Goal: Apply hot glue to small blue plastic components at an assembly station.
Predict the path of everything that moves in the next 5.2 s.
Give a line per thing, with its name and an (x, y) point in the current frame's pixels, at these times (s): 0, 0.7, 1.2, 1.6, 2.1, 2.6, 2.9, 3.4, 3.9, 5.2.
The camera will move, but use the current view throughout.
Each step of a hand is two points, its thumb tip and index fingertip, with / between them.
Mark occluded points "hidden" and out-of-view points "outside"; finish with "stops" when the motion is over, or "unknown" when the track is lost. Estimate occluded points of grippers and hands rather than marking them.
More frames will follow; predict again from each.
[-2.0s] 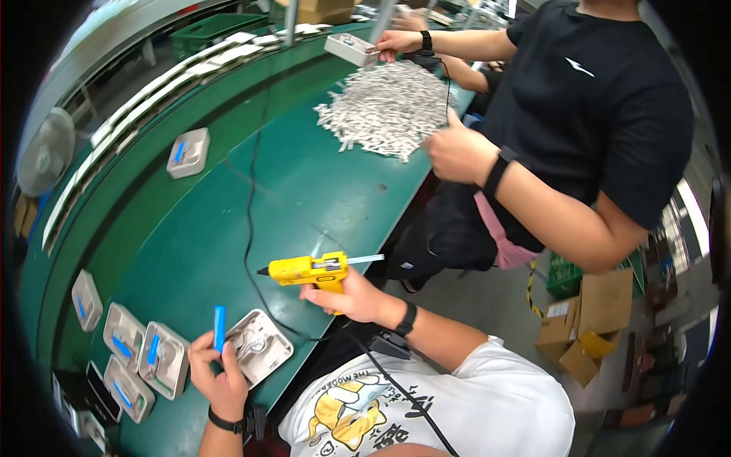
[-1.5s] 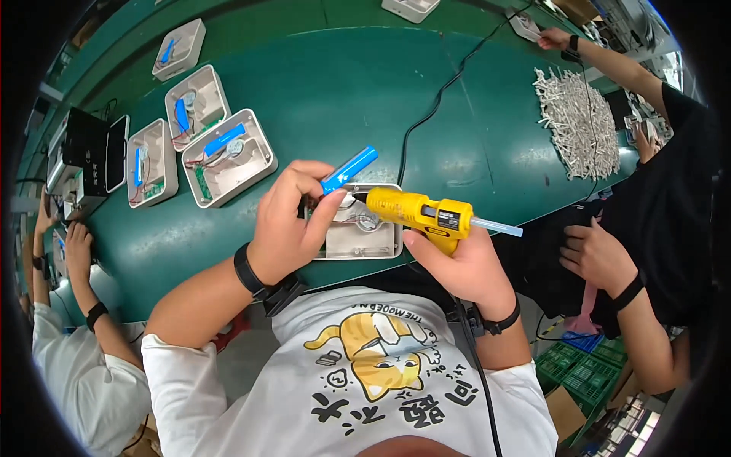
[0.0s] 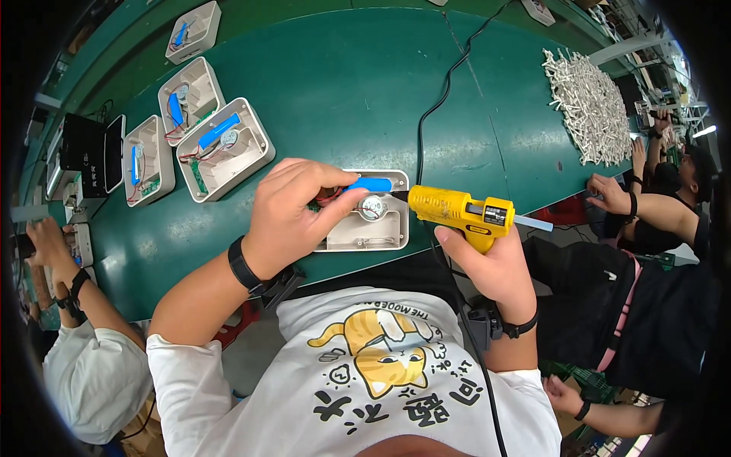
yellow hot glue gun: (464, 213) (457, 207) (415, 208) (457, 217) (465, 217) (412, 206) (425, 198) (452, 206) (462, 191) (513, 160)
white plastic housing with electronics: (363, 211) (365, 211) (329, 209) (355, 210) (357, 212) (359, 213) (356, 213) (354, 215) (354, 215) (369, 211)
blue cylindrical battery: (368, 185) (380, 186) (336, 185) (363, 185) (360, 186) (356, 187) (356, 187) (356, 187) (356, 187) (363, 188)
left hand: (358, 196)/(348, 182) (350, 181)/(350, 170) (314, 176)/(323, 165) (337, 182)/(348, 167) (334, 187)/(348, 171) (319, 203)/(353, 173) (321, 199)/(352, 174) (327, 185)/(346, 173) (363, 154)/(357, 155) (336, 183)/(343, 176)
right hand: (440, 234)/(442, 212) (430, 229)/(431, 202) (406, 247)/(408, 230) (432, 242)/(429, 223) (438, 244)/(440, 225) (392, 236)/(394, 216) (402, 231)/(405, 221) (428, 244)/(424, 203) (441, 226)/(430, 191) (504, 184)/(492, 173)

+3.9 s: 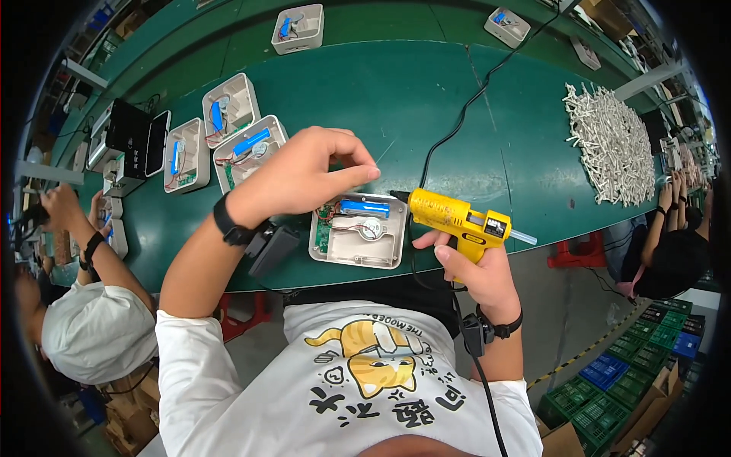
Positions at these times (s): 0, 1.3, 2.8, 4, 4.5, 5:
yellow hot glue gun: (461, 219) (518, 194) (518, 195) (520, 196) (523, 194) (528, 186)
white plastic housing with electronics: (359, 230) (367, 226) outside outside outside hidden
blue cylindrical battery: (364, 207) (369, 207) outside outside outside hidden
white plastic housing with electronics: (298, 29) (298, 29) (298, 29) (298, 29) (383, 49) (351, 233)
blue cylindrical battery: (284, 27) (284, 27) (284, 27) (284, 27) (363, 38) (358, 210)
left hand: (372, 176)/(368, 177) (348, 200)/(355, 194) (328, 157)/(327, 147) (359, 25)/outside (379, 80)/(373, 9) (334, 251)/(335, 206)
right hand: (437, 250)/(432, 217) (506, 217)/(496, 205) (502, 219)/(495, 206) (512, 219)/(501, 209) (514, 214)/(504, 206) (524, 206)/(513, 199)

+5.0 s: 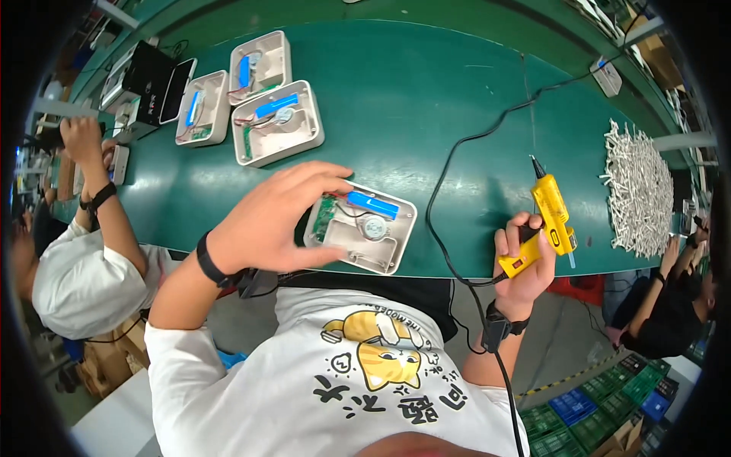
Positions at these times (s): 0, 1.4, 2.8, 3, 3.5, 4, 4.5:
yellow hot glue gun: (551, 214) (397, 235) (454, 234) (452, 233) (452, 249) (414, 241) (414, 234)
white plastic housing with electronics: (361, 227) (361, 235) (353, 235) (354, 235) (353, 237) (350, 236) (347, 237)
blue cylindrical battery: (372, 205) (337, 178) (363, 212) (366, 211) (364, 212) stops
left hand: (339, 243)/(349, 196) (324, 213)/(312, 215) (339, 206)/(344, 189) (342, 208)/(350, 196) (341, 208)/(353, 195) (327, 220)/(352, 192) (321, 226)/(351, 194)
right hand: (542, 233)/(532, 223) (382, 258)/(388, 241) (425, 259)/(431, 250) (422, 253)/(431, 249) (424, 270)/(430, 261) (394, 272)/(402, 257) (389, 258)/(397, 240)

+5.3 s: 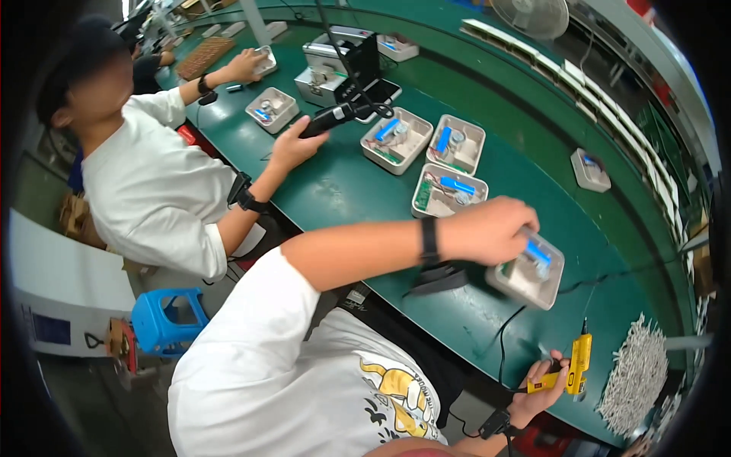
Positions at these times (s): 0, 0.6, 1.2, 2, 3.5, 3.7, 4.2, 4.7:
yellow hot glue gun: (577, 363) (571, 363) (595, 294) (587, 269) (583, 264) stops
white plastic housing with electronics: (527, 268) (595, 185) stops
blue cylindrical battery: (536, 252) (591, 176) stops
left hand: (517, 237)/(529, 226) (528, 243)/(531, 243) (502, 300)/(499, 296) (492, 298)/(487, 292) stops
right hand: (565, 368)/(558, 359) (560, 364)/(556, 358) (593, 308)/(580, 305) (586, 279)/(575, 275) (586, 275)/(574, 266) stops

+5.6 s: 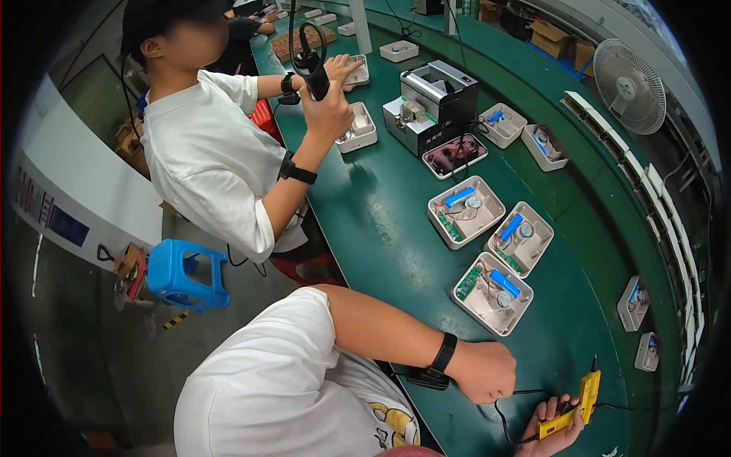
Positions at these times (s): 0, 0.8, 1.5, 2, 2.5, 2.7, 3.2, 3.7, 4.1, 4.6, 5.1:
yellow hot glue gun: (586, 398) (585, 393) (579, 384) (582, 394) (583, 392) (581, 395) (601, 405) stops
white plastic housing with electronics: (500, 125) (500, 125) (500, 125) (500, 125) (500, 125) (543, 183) (597, 286) (569, 308) (576, 300) (478, 391) (457, 399)
blue cylindrical battery: (493, 118) (493, 118) (493, 118) (493, 118) (493, 118) (538, 173) (597, 264) (568, 298) (581, 292) (495, 385) (482, 397)
white plastic housing with electronics: (545, 146) (545, 146) (542, 150) (516, 139) (519, 143) (525, 153) (592, 226) (551, 276) (545, 263) stops
left hand: (487, 393)/(483, 387) (485, 391)/(478, 383) (541, 174)/(544, 161) (530, 163)/(524, 157) (525, 165)/(517, 126) (531, 171)/(523, 130) (590, 255)/(602, 199) (554, 297)/(562, 250) (554, 339)/(562, 321) (440, 404)/(443, 399) (470, 387)/(472, 378)
right hand: (585, 409)/(577, 397) (577, 404)/(571, 395) (571, 394)/(565, 384) (574, 403)/(570, 396) (575, 405)/(570, 396) (575, 405)/(570, 396) (590, 414)/(588, 405) (595, 416)/(595, 407) stops

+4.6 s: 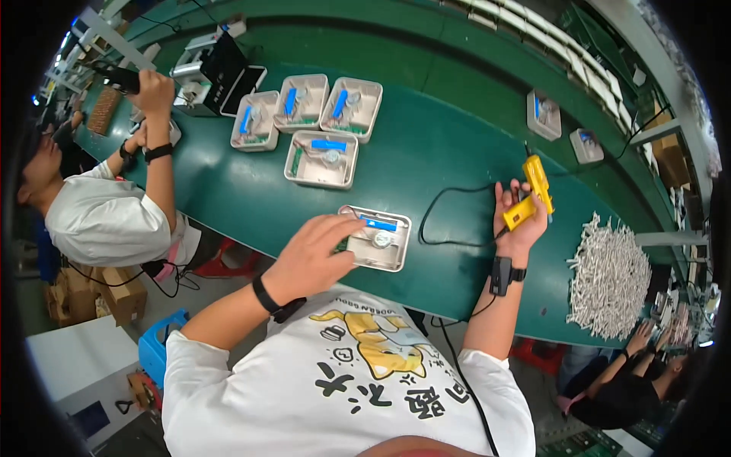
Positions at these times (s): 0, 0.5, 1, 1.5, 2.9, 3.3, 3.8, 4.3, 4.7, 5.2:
yellow hot glue gun: (537, 186) (534, 187) (534, 191) (504, 196) (432, 261) (429, 261) (449, 260) (433, 254) (429, 261) (432, 269)
white plastic housing with electronics: (375, 239) (366, 257) (366, 257) (366, 257) (366, 257) (366, 257) (366, 257) (360, 250) (361, 258) (361, 257)
blue cylindrical battery: (378, 224) (372, 240) (368, 244) (341, 224) (356, 229) (356, 227) (339, 241) (354, 226) (361, 232) (362, 230)
left hand: (355, 270)/(350, 264) (366, 240)/(360, 233) (363, 245)/(358, 238) (350, 237)/(345, 231) (350, 244)/(348, 233) (354, 243)/(349, 233) (363, 244)/(360, 237) (355, 231)/(358, 225) (352, 236)/(359, 228) (350, 237)/(359, 226)
right hand: (536, 198)/(525, 190) (533, 195)/(523, 186) (533, 196)/(524, 188) (495, 212)/(484, 207) (414, 275)/(419, 269) (414, 274)/(417, 264) (431, 275)/(431, 263) (413, 266)/(416, 257) (410, 272)/(414, 264) (410, 279)/(418, 278)

